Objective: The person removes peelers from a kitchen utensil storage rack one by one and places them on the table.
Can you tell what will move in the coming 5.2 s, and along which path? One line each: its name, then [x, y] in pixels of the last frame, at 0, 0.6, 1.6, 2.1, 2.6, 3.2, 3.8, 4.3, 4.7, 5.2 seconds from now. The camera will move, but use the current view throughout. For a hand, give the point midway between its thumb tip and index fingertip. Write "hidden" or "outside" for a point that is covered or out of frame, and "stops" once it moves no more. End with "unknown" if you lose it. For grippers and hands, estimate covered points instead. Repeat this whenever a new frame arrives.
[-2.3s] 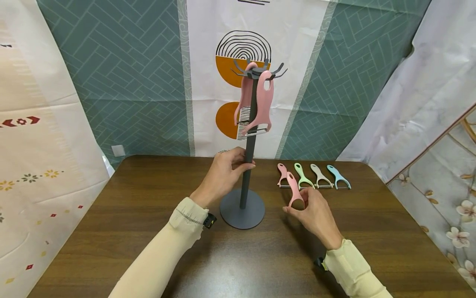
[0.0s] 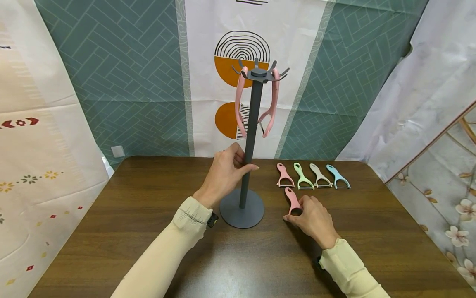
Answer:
pink peeler: [295, 203] [294, 203] [293, 205] [296, 205] [290, 212] stops
right hand: [291, 214] [291, 215] [289, 214] [290, 207] [286, 199] [286, 192] [286, 185] [285, 181] [284, 179] [280, 179]

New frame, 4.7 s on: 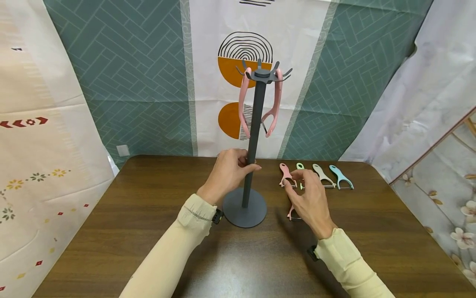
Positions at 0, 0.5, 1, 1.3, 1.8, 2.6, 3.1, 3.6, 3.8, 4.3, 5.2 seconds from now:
right hand: [286, 179] [282, 179] [277, 176] [275, 173] [272, 169] [269, 164] [270, 158] [270, 151] [270, 149] [269, 145] [271, 137]

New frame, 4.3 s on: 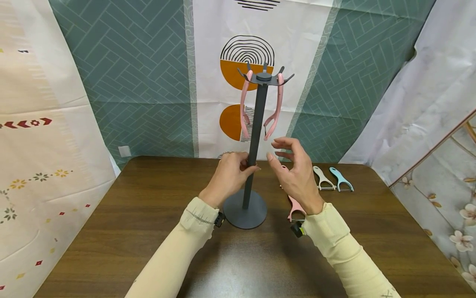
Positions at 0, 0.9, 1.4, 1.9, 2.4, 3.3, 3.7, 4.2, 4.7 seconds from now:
pink peeler: [279, 107] [279, 107] [279, 107] [279, 107] [278, 107] [279, 108] [280, 107] [283, 103] [288, 99]
right hand: [270, 148] [272, 140] [271, 134] [270, 130] [268, 126] [265, 125] [266, 124] [268, 121] [271, 116]

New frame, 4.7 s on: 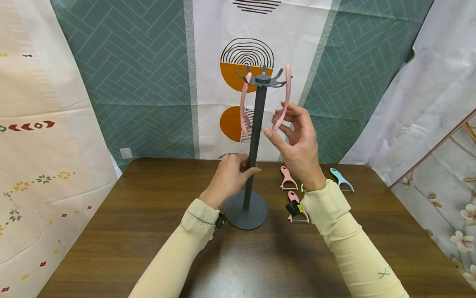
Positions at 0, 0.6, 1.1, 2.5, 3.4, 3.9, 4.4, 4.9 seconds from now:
pink peeler: [287, 100] [293, 102] [296, 107] [302, 129] [306, 136] [310, 141] [314, 144] [316, 148]
right hand: [271, 118] [277, 119] [281, 126] [288, 144] [293, 150] [297, 155] [301, 158] [304, 162]

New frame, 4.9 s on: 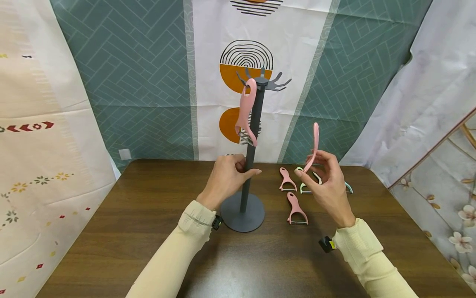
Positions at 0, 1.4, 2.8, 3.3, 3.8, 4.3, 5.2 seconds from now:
pink peeler: [315, 149] [322, 159] [324, 166] [323, 168] [323, 171] [322, 174] [324, 178]
pink peeler: [245, 113] [258, 114] [267, 114] [268, 114] [268, 113] [268, 113] [271, 112]
right hand: [303, 163] [311, 171] [312, 178] [313, 180] [312, 183] [313, 185] [314, 190]

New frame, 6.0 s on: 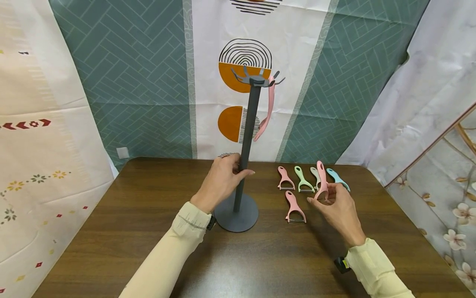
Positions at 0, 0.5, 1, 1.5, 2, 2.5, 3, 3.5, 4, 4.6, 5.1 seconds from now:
pink peeler: [323, 181] [322, 185] [321, 191] [321, 195] [321, 200] [319, 204] [319, 206] stops
right hand: [314, 195] [315, 199] [315, 202] [314, 208] [315, 213] stops

